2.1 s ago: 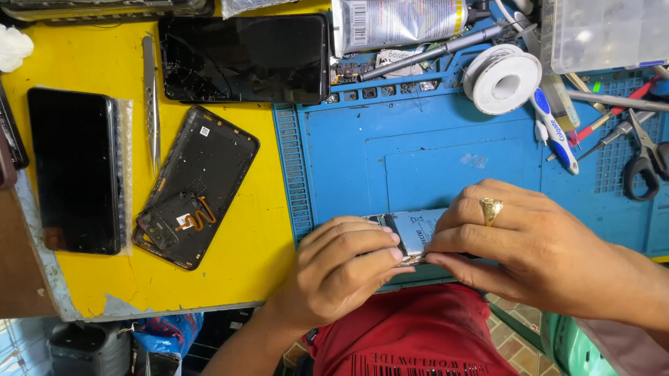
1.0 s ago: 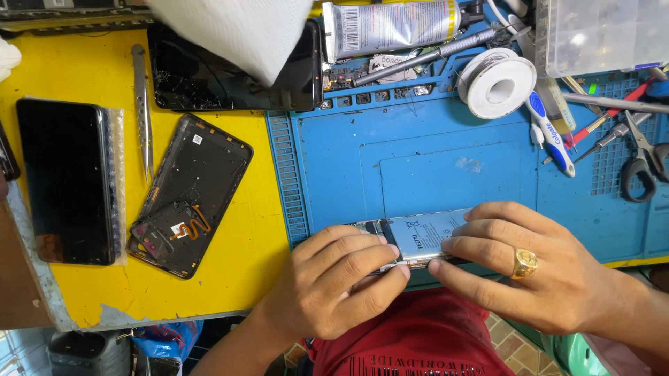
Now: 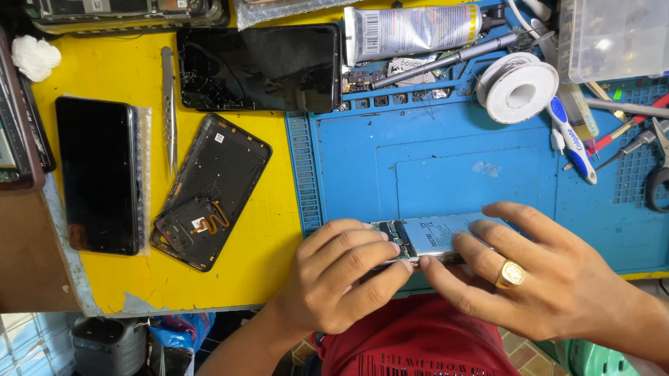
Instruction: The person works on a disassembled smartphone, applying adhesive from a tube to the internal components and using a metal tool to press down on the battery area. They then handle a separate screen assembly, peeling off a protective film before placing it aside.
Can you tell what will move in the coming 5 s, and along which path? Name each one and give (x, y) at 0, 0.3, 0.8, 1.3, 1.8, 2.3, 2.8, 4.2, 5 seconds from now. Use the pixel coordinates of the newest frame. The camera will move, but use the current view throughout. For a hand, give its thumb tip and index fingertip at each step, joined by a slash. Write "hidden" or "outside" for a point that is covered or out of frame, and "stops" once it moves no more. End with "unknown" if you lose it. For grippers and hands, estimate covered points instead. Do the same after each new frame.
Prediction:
opened smartphone with exposed battery: (434, 238) (433, 237) (433, 238) (431, 233) (430, 230) (431, 231) (430, 238) (449, 240) (455, 247)
left hand: (397, 266)/(407, 265) (393, 269)/(403, 265) (395, 269)/(405, 268) (396, 262)/(408, 261) (408, 253)/(408, 253) (416, 256)/(415, 250) (422, 262)/(414, 244) (425, 264)/(419, 242) (421, 263)/(427, 253)
right hand: (457, 275)/(433, 261) (453, 269)/(429, 260) (451, 268)/(428, 258) (455, 268)/(427, 254) (484, 264)/(443, 244) (455, 259)/(447, 236) (449, 270)/(440, 247) (586, 161)/(580, 144) outside

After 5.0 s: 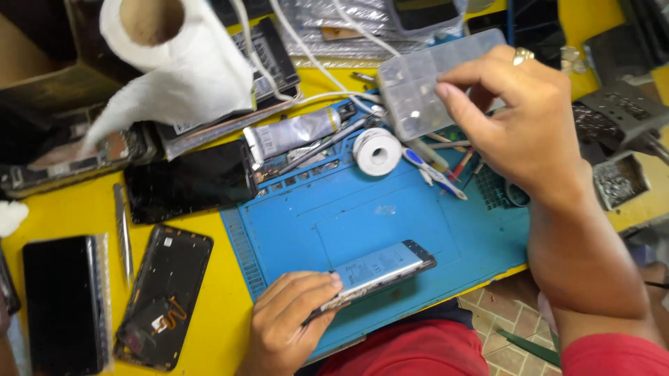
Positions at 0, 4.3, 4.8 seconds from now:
right hand: (440, 82)/(444, 87) outside outside

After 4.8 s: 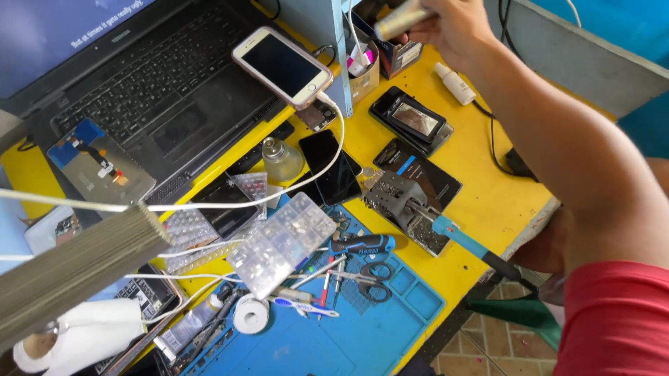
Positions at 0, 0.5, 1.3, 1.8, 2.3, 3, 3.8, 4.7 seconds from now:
yellow T-7000 glue tube: (190, 324) (190, 324) (190, 324) (190, 324) (190, 324) (184, 329) outside outside
silver and yellow glue tube: (403, 18) (485, 310) (355, 296) (446, 60) hidden hidden hidden hidden
right hand: outside (468, 369)/(458, 294) (333, 308)/(340, 274) (467, 44)/(463, 42) (392, 88)/(420, 92) (191, 328)/(182, 323) outside outside

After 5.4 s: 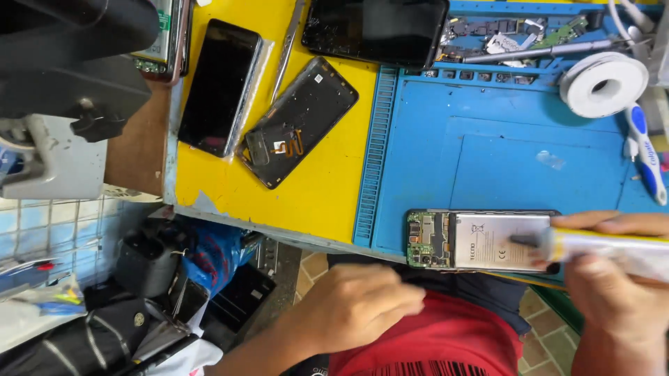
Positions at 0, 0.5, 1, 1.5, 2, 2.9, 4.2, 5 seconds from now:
opened smartphone with exposed battery: (483, 241) (483, 241) (483, 241) (483, 241) (483, 241) (500, 226) (490, 217) (487, 215)
yellow T-7000 glue tube: (617, 251) (602, 253) (648, 236) (637, 272) outside (584, 323) (528, 308) (524, 306)
black glue tube cap: (524, 240) (497, 212) (461, 113) stops
left hand: (420, 306)/(417, 299) (524, 245)/(514, 199) (518, 184)/(540, 159) (514, 243)/(500, 256) (435, 285)/(438, 269) (458, 243)/(463, 218) (440, 231)/(454, 227) (438, 231)/(454, 226)
right hand: (587, 265)/(607, 230) (553, 250)/(573, 220) (624, 233)/(614, 210) (590, 287)/(592, 252) (632, 285)/(660, 258) (536, 315)/(561, 285) (489, 312)/(516, 282) (501, 325)/(511, 284)

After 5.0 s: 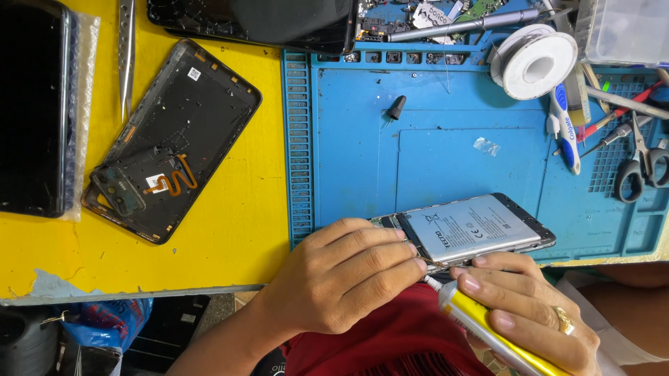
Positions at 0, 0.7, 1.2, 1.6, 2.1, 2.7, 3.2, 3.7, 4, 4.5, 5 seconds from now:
opened smartphone with exposed battery: (450, 233) (451, 231) (451, 230) (453, 229) (455, 229) (455, 234) (440, 250) (447, 257) stops
yellow T-7000 glue tube: (509, 338) (513, 332) (520, 330) (529, 328) (536, 324) (565, 326) (579, 219) (304, 261) (379, 154) (406, 185) (406, 189)
black glue tube cap: (396, 108) (396, 108) (396, 108) (396, 108) (396, 108) (396, 108) (396, 108) (434, 132) (460, 150) (515, 187) (500, 184)
left hand: (406, 276)/(422, 264) (404, 278)/(423, 266) (405, 279)/(425, 266) (407, 276)/(425, 266) (409, 276)/(425, 266) (411, 285)/(426, 275) (407, 317)/(428, 303) (432, 273)/(391, 264) (421, 158)/(427, 147) (454, 182)/(448, 178) (448, 179)/(446, 178)
right hand: (485, 358)/(493, 316) (489, 352)/(509, 313) (492, 347)/(520, 312) (507, 347)/(531, 306) (522, 347)/(538, 304) (543, 338)/(566, 308) (601, 235)/(563, 193) (397, 131)/(414, 130) (410, 117)/(396, 82) (546, 202)/(556, 180) (533, 198)/(541, 180)

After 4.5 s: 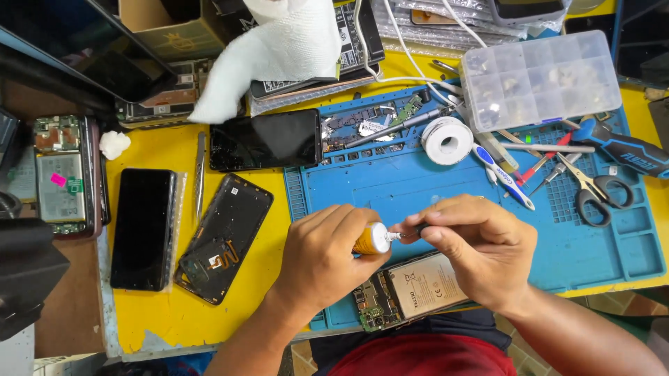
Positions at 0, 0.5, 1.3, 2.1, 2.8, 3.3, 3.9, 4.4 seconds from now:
yellow T-7000 glue tube: (364, 239) (365, 241) (380, 249) (353, 191) stops
black glue tube cap: (420, 229) (416, 228) hidden (403, 177) stops
metal tweezers: (199, 175) (199, 175) (199, 175) (199, 175) (172, 175) (487, 270) (526, 286) (511, 347)
left hand: (382, 232)/(372, 230) (380, 230)/(372, 230) (398, 246)/(381, 246) (329, 232)/(325, 235) (171, 206)/(169, 202) (388, 291)/(383, 290) (424, 329)/(407, 317) (392, 316)/(394, 309)
right hand: (430, 235)/(431, 221) (424, 234)/(425, 222) (414, 241)/(434, 255) (532, 164)/(527, 172) (519, 238)/(511, 233) (468, 268)/(468, 280) (514, 299)/(496, 273) (483, 355)/(484, 331)

